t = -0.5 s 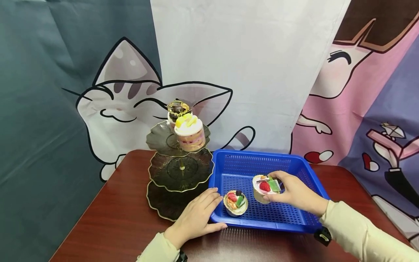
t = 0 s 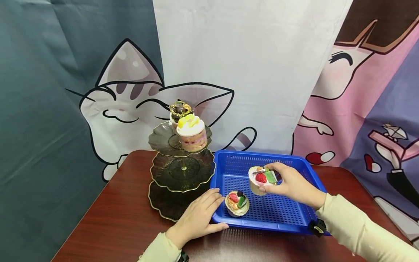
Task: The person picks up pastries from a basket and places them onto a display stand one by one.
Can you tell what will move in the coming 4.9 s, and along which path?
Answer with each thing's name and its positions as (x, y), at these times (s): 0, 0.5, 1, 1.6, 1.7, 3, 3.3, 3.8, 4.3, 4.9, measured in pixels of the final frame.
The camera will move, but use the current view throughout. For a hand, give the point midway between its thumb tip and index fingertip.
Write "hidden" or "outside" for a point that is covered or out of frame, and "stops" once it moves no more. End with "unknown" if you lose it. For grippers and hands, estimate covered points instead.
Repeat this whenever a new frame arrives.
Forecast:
pink-frosted cupcake with strawberry and green leaf: (261, 180) (254, 176) (242, 173) (221, 169) (217, 169) (175, 171) (172, 171) (173, 170) stops
right hand: (262, 180) (255, 177) (243, 173) (224, 169) (219, 168) (176, 171) (172, 171) (173, 170) stops

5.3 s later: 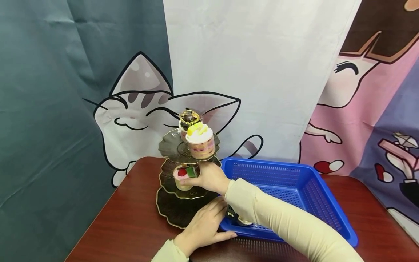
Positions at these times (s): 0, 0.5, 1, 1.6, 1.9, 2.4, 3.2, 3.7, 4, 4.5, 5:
right hand: (186, 175) (193, 176) (204, 172) (214, 169) (220, 171) (229, 175) (243, 189) (247, 200) (245, 205) (244, 206) (244, 210)

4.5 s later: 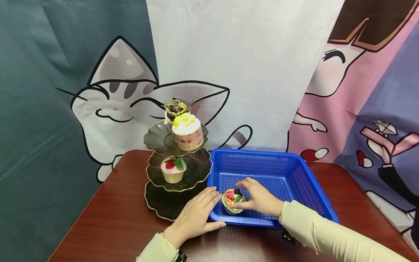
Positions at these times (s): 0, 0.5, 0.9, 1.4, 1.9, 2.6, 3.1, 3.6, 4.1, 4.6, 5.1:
cream-frosted cupcake with mixed fruit topping: (233, 202) (233, 202) (233, 202) (233, 202) (233, 202) (233, 202) (235, 199) (238, 197) (241, 195) (244, 192) (243, 181)
right hand: (234, 197) (234, 201) (234, 202) (234, 203) (234, 202) (234, 203) (236, 200) (239, 197) (243, 196) (246, 193) (246, 182)

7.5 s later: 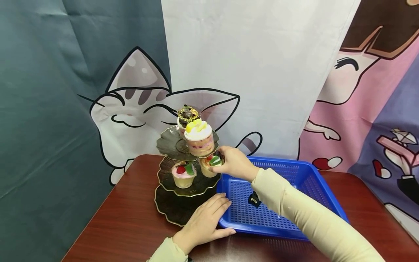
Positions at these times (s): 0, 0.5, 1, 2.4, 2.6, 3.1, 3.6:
right hand: (212, 164) (209, 167) (206, 166) (209, 164) (211, 161) (218, 161) (235, 168)

